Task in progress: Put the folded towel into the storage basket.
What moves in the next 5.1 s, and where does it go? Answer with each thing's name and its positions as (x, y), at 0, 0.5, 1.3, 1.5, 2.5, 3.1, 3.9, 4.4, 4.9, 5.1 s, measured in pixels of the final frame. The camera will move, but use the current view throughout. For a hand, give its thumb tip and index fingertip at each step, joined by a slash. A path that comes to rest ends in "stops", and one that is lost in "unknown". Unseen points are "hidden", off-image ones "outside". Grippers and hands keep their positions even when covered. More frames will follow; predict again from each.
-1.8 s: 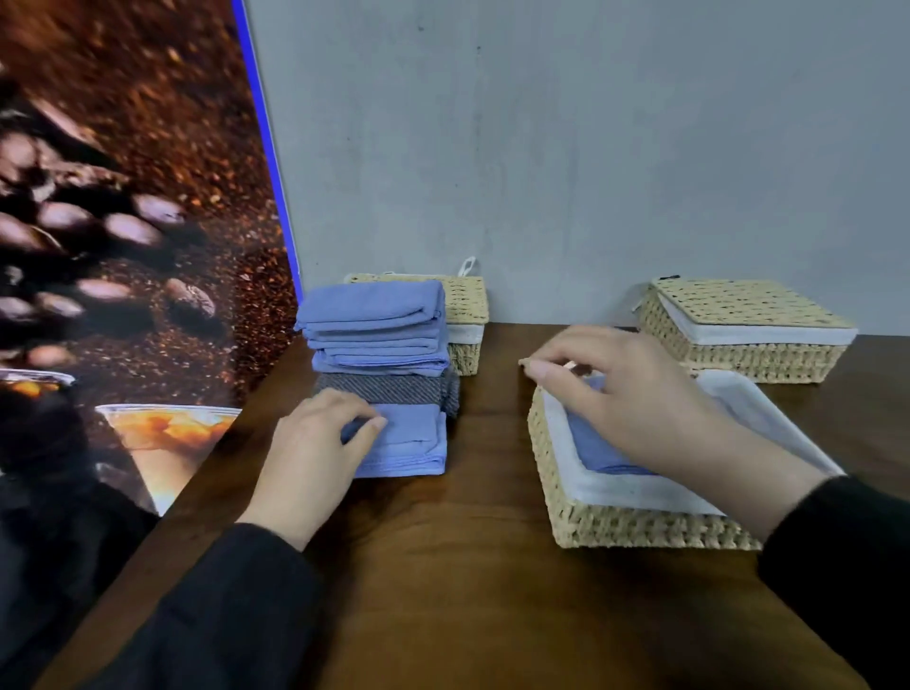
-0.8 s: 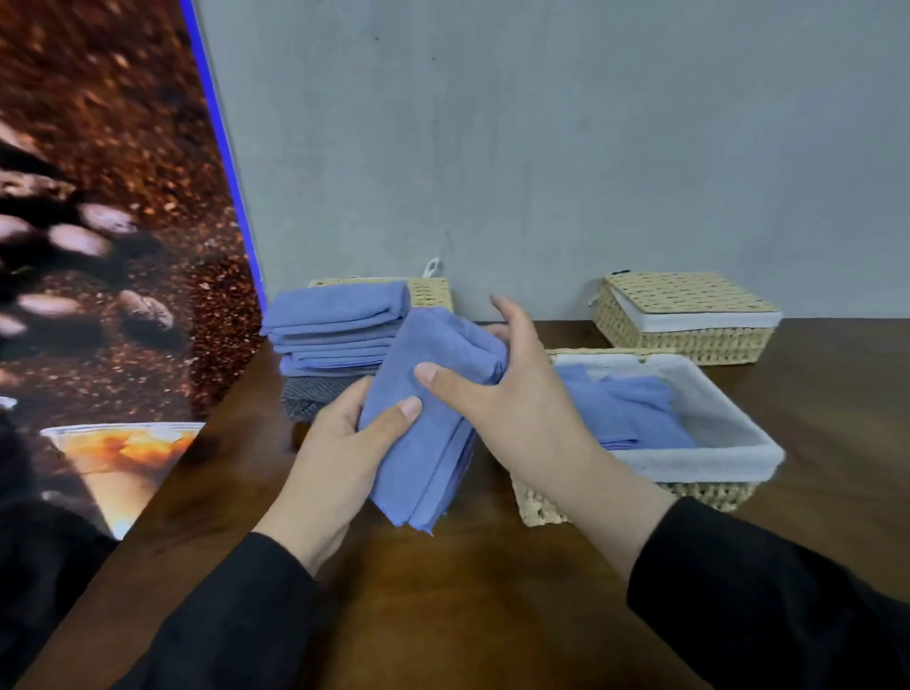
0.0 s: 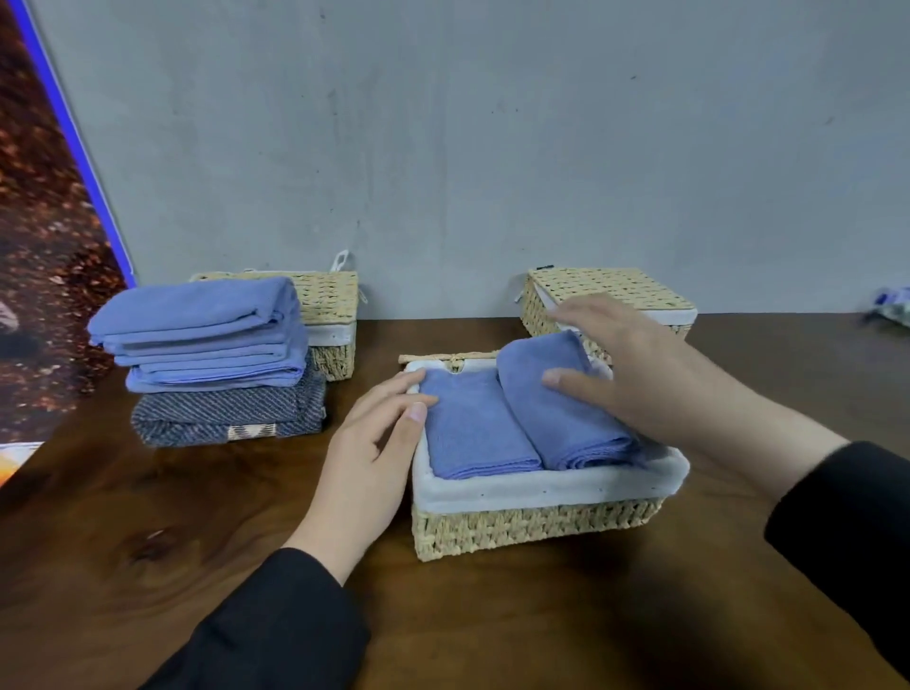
folded blue towel: (563, 403) (550, 417) (529, 422) (529, 422) hidden hidden hidden hidden hidden hidden
lidded wicker basket with white liner: (540, 469) (540, 469) (514, 460) (510, 456) (491, 398) (483, 309) (460, 289) stops
folded blue towel: (196, 314) (196, 314) (196, 314) (196, 314) (196, 314) (196, 314) (196, 314) (246, 327) (473, 319) (503, 314)
folded blue towel: (213, 370) (213, 370) (213, 370) (213, 370) (213, 370) (213, 370) (213, 370) (255, 377) (479, 362) (511, 354)
folded dark gray striped cloth: (227, 413) (227, 413) (227, 413) (227, 413) (227, 413) (227, 413) (227, 413) (252, 426) (479, 403) (510, 394)
left hand: (417, 406)/(440, 399) (416, 400)/(439, 402) (391, 338)/(399, 368) (395, 354)/(408, 364) (439, 417)/(439, 370) (441, 320)/(447, 294) (45, 344)/(30, 321) (128, 357)/(169, 330) (436, 340)/(426, 319) (472, 343)/(443, 318)
right hand: (547, 374)/(545, 314) (537, 443)/(524, 386) (564, 345)/(571, 384) (572, 357)/(567, 364) (573, 434)/(547, 384) (509, 336)/(520, 297) (324, 371)/(345, 316) (282, 375)/(316, 318) (527, 348)/(530, 315) (561, 336)/(572, 305)

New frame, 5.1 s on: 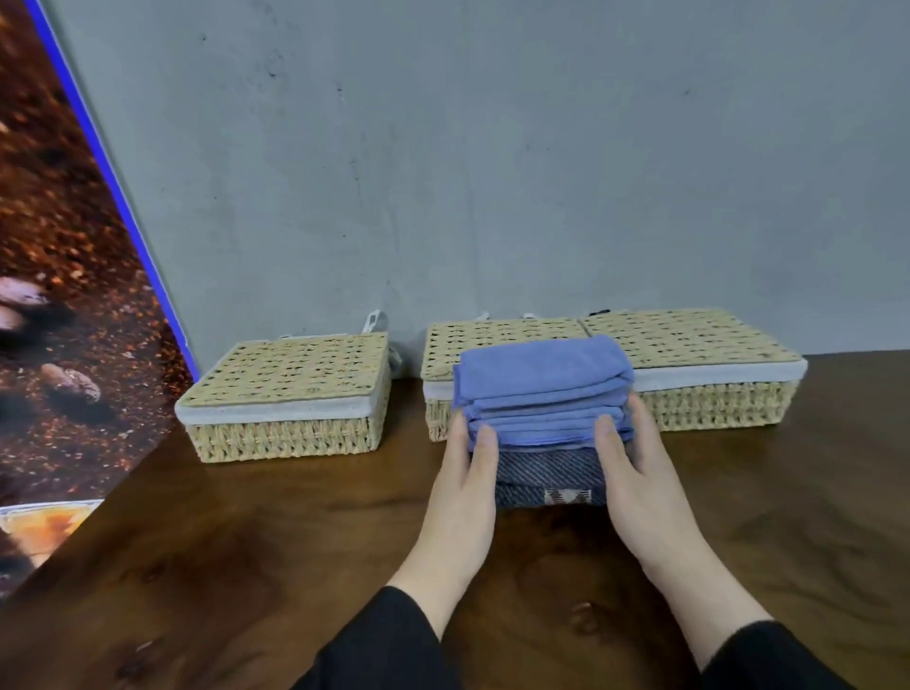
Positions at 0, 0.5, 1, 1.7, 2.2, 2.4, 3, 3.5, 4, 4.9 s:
lidded wicker basket with white liner: (290, 397) (290, 397) (280, 395) (295, 456) (291, 453) (286, 462) stops
folded blue towel: (543, 374) (576, 371) (576, 371) (576, 371) (576, 371) (576, 371) (555, 372) (552, 357) (409, 358) (290, 432)
left hand: (487, 427)/(464, 389) (231, 416)/(227, 399) (203, 398)/(185, 379) (183, 476)/(178, 439) (221, 305)/(199, 271) (295, 376)/(285, 334) (481, 355)/(478, 331) (527, 365)/(518, 318) (277, 340)/(306, 354) (169, 429)/(204, 404)
right hand: (602, 415)/(618, 371) (537, 470)/(516, 475) (318, 418)/(344, 373) (364, 477)/(391, 436) (326, 361)/(371, 301) (321, 387)/(345, 324) (580, 365)/(622, 326) (585, 331)/(577, 262) (378, 334)/(386, 320) (281, 427)/(310, 429)

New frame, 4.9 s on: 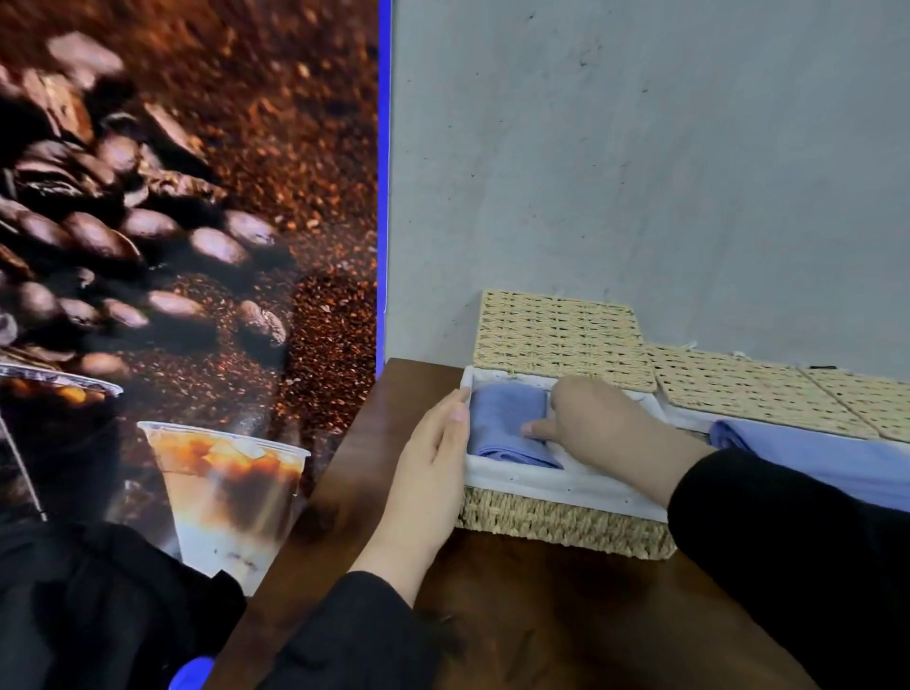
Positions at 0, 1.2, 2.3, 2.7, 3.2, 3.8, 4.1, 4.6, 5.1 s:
folded blue towel: (825, 458) (812, 467) outside (678, 393) (601, 430) (584, 429) (585, 431) (593, 435) (593, 435)
folded dark gray striped cloth: (806, 534) (806, 534) (806, 534) (806, 534) (806, 534) (806, 534) (806, 534) (786, 500) (817, 532)
left hand: (458, 404)/(470, 384) (789, 520)/(775, 483) outside/(898, 454) (587, 443)/(585, 443) (580, 442)/(572, 460) (588, 447)/(562, 483) (586, 448)/(560, 485) (819, 553)/(802, 527) (796, 504)/(785, 506)
right hand: (525, 421)/(568, 432) (869, 425)/(869, 423) outside (689, 362)/(683, 358) (592, 404)/(631, 409) (593, 469)/(572, 458) (596, 464)/(617, 452) (795, 519)/(780, 474) (825, 556)/(790, 498)

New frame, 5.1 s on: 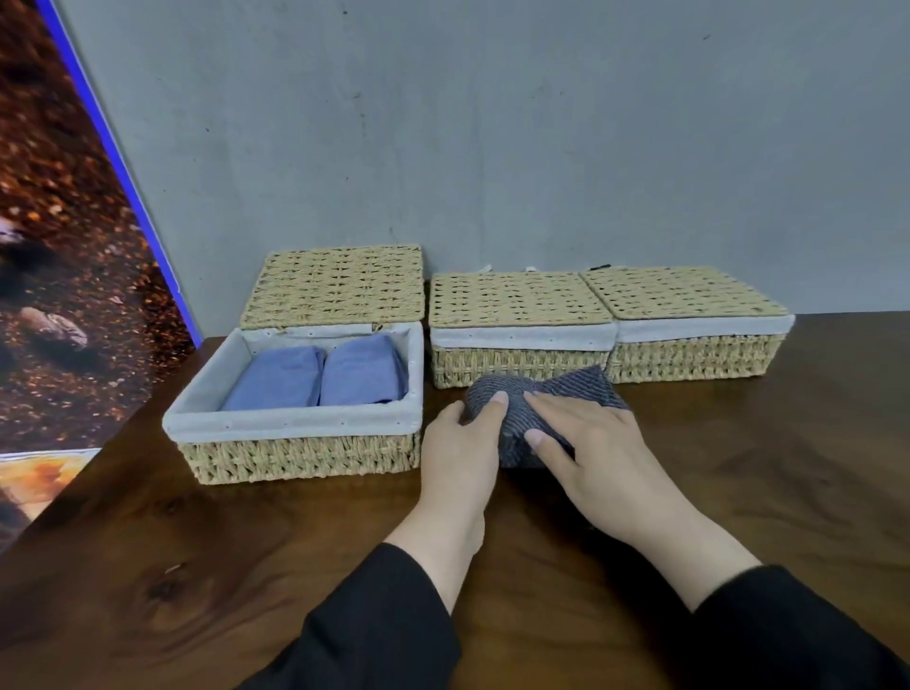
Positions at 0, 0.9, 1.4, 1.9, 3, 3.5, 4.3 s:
lidded wicker basket with white liner: (303, 407) (303, 407) (303, 407) (303, 407) (299, 399) (309, 397) (340, 327)
folded dark gray striped cloth: (540, 413) (412, 324) (330, 371) (351, 373) hidden hidden hidden
left hand: (505, 392)/(503, 396) (328, 294)/(302, 246) (263, 357)/(281, 329) (283, 353)/(287, 331) (198, 374)/(241, 375) (281, 443)/(279, 373) (346, 366)/(328, 301)
right hand: (526, 432)/(524, 389) (444, 305)/(467, 274) (345, 353)/(322, 347) (366, 306)/(359, 307) (375, 421)/(356, 371) (358, 458)/(356, 384) (369, 354)/(374, 302)

